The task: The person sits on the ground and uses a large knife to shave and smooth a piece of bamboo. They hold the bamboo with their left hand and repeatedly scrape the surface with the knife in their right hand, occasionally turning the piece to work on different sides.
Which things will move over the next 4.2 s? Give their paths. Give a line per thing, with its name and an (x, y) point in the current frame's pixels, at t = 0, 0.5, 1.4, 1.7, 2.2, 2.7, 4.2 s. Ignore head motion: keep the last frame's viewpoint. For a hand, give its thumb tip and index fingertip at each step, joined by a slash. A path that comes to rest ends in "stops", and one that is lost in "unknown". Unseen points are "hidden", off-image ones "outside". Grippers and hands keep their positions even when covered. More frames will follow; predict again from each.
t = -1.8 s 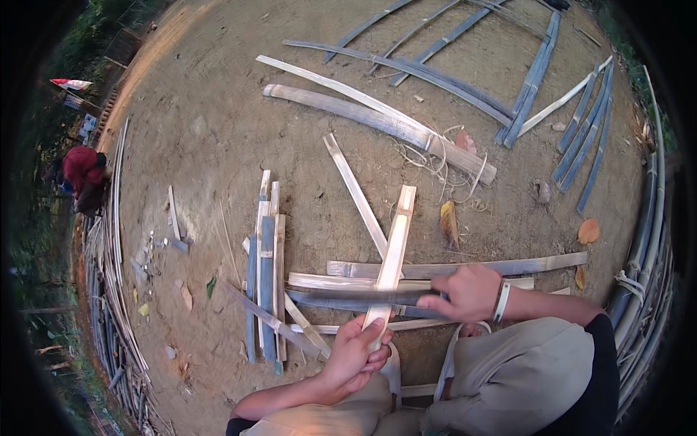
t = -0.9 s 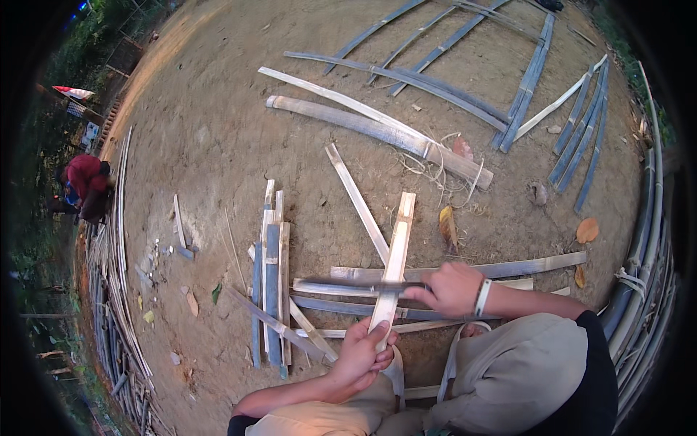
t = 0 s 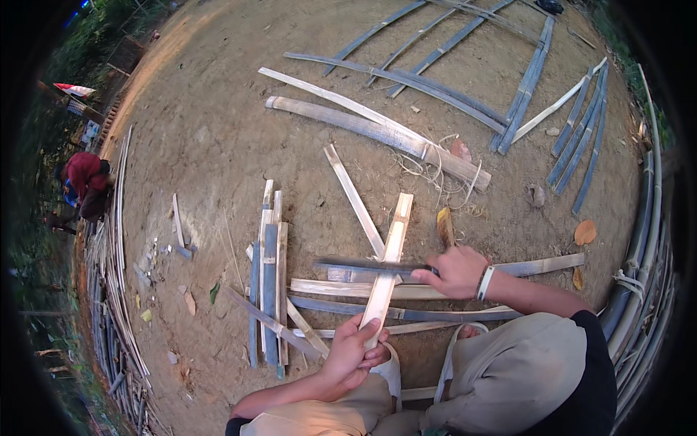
short split bamboo slat: (389, 269) (390, 268) (388, 268) (388, 269) (389, 269) (388, 267) (375, 248)
large machete knife: (394, 267) (407, 231) (390, 263) (386, 273) (393, 259) (397, 236) (387, 223)
left hand: (379, 322)/(384, 321) (379, 320)/(381, 317) (378, 324)/(381, 319) (378, 325)/(379, 318) (380, 324)/(380, 317) (379, 322)/(378, 315) (306, 268)/(325, 249)
right hand: (416, 275)/(438, 275) (424, 239)/(448, 245) (414, 260)/(438, 264) (411, 276)/(436, 273) (417, 254)/(443, 258) (420, 240)/(444, 246) (411, 293)/(403, 270)

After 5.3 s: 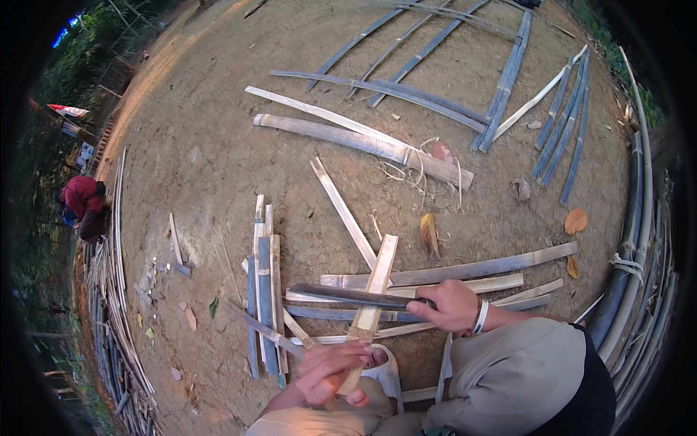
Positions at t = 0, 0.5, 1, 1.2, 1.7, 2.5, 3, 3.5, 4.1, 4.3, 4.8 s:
short split bamboo slat: (372, 302) (376, 297) (370, 292) (366, 287) (365, 287) (375, 298) (370, 296) (372, 297) (374, 300) (371, 301) (344, 292)
large machete knife: (381, 300) (390, 284) (406, 247) (397, 271) (413, 273) (404, 279) (411, 260) (406, 274) (405, 274) (390, 299) (421, 245)
left hand: (365, 388)/(348, 372) (374, 390)/(356, 377) (357, 383)/(361, 353) (343, 387)/(353, 350) (345, 384)/(344, 352) (364, 396)/(342, 386) (356, 393)/(355, 368) (359, 385)/(360, 359) (363, 386)/(365, 359) (361, 382)/(363, 351) (293, 360)/(294, 334)
right hand: (411, 304)/(425, 305) (415, 288)/(429, 291) (421, 248)/(438, 257) (423, 267)/(441, 274) (437, 275)/(451, 280) (429, 275)/(440, 278) (435, 254)/(450, 262) (432, 280)/(446, 283) (430, 280)/(444, 287) (420, 302)/(436, 303) (440, 253)/(453, 262)

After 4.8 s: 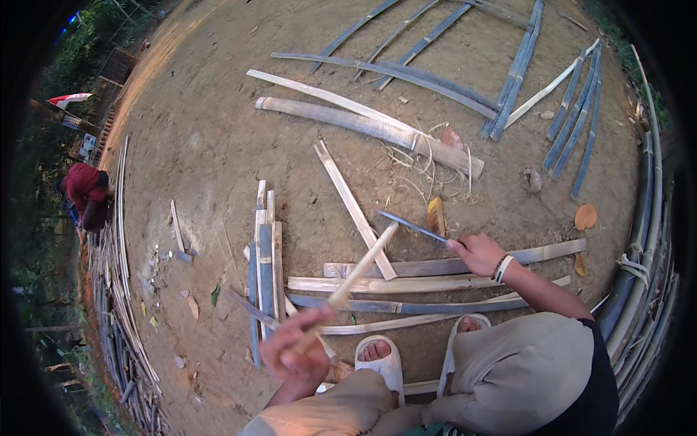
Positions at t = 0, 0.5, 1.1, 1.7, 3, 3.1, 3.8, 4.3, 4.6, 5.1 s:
short split bamboo slat: (347, 286) (333, 277) (345, 284) (350, 283) (323, 283) (324, 281) (332, 294) (342, 289) stops
large machete knife: (428, 233) (374, 260) (406, 247) (367, 299) (379, 238) (378, 235) (390, 229) (384, 233) (374, 243) (357, 265)
left hand: (293, 356)/(295, 329) (270, 330)/(268, 315) (325, 347)/(293, 322) (330, 337)/(310, 333) (290, 319)/(279, 316) (291, 321)/(279, 316) (313, 327)/(308, 324) (320, 333)/(313, 331) (326, 334)/(316, 333) (331, 334)/(319, 333)
right hand: (448, 243)/(461, 252) (407, 282)/(421, 282) (425, 261)/(437, 269) (406, 299)/(417, 298) (401, 259)/(411, 253) (400, 257)/(410, 251) (401, 236)/(409, 255) (392, 241)/(402, 262) (386, 255)/(395, 277) (370, 288)/(376, 306)

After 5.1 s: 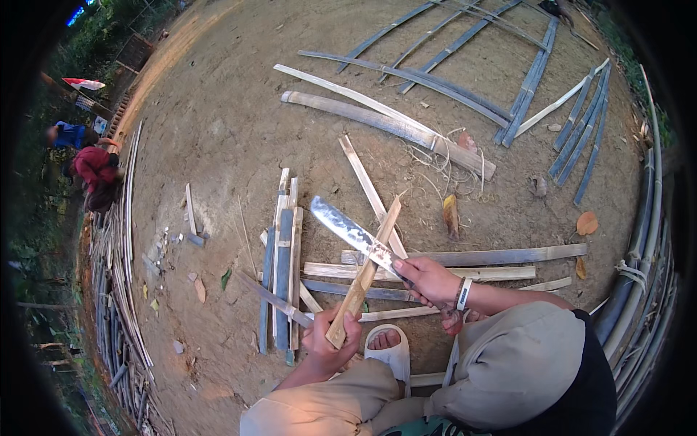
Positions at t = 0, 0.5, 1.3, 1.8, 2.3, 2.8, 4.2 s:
large machete knife: (376, 251) (353, 292) (371, 266) (369, 269) (368, 278) (338, 295) (418, 215)
left hand: (350, 313)/(339, 311) (353, 315)/(342, 314) (361, 320)/(351, 314) (360, 310)/(348, 306) (367, 315)/(356, 305) (362, 307)/(345, 295) (323, 302)/(314, 291)
right hand: (388, 272)/(391, 292) (380, 290)/(393, 307) (387, 281)/(403, 301) (388, 280)/(399, 303) (387, 294)/(400, 312) (373, 303)/(391, 319) (427, 218)/(435, 238)

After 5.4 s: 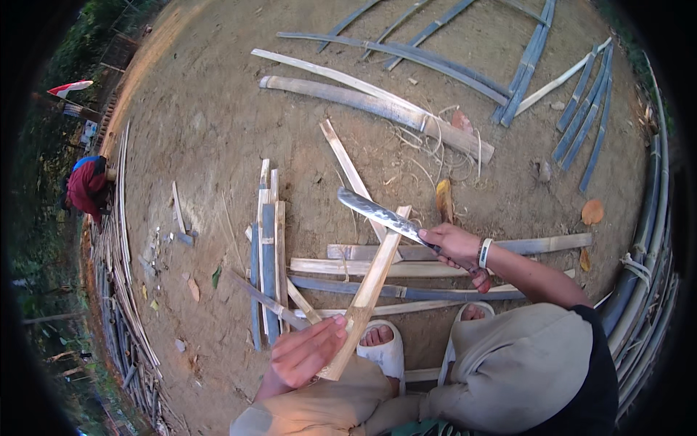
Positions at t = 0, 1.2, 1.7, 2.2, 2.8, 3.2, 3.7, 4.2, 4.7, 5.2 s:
short split bamboo slat: (369, 290) (388, 291) (392, 285) (398, 263) (398, 264) (375, 260) (338, 272) (360, 277) (375, 273) (376, 273)
large machete knife: (406, 228) (393, 277) (398, 265) (410, 242) (411, 248) (436, 191) (449, 199) (402, 219) (383, 282) (377, 290)
left hand: (335, 339)/(334, 332) (364, 339)/(367, 325) (378, 320)/(388, 302) (395, 297)/(395, 283) (396, 295)/(397, 280) (372, 279)/(366, 262) (313, 294)/(323, 287) (337, 313)/(357, 322) (352, 310)/(370, 320) (353, 313)/(365, 328)
right hand: (420, 227)/(431, 248) (420, 278)/(441, 301) (428, 268)/(451, 292) (442, 256)/(464, 283) (449, 265)/(469, 297) (463, 200)/(475, 235) (459, 216)/(451, 210) (431, 241)/(428, 231) (411, 296)/(419, 282) (410, 287)/(427, 275)

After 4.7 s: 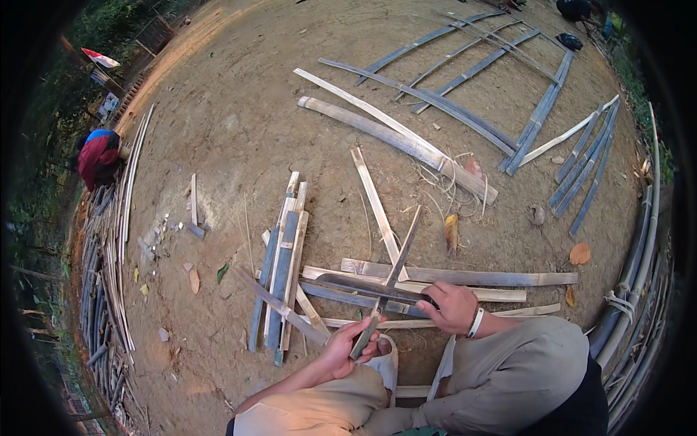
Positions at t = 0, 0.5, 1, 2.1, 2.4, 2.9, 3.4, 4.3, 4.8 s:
large machete knife: (394, 293) (388, 299) (424, 242) (414, 293) (423, 274) (432, 228) (438, 222) (434, 236) (448, 212)
left hand: (364, 314)/(379, 326) (366, 317)/(374, 332) (371, 311)/(382, 330) (403, 312)/(407, 309) (405, 312)/(409, 308) (400, 319)/(403, 311) (388, 318)/(390, 320) (379, 313)/(391, 316) (373, 325)/(371, 323)
right hand: (419, 307)/(426, 297) (419, 299)/(433, 292) (444, 250)/(450, 248) (439, 287)/(449, 284) (444, 275)/(451, 269) (448, 239)/(453, 240) (453, 228)/(460, 231) (453, 238)/(459, 241) (464, 226)/(472, 228)

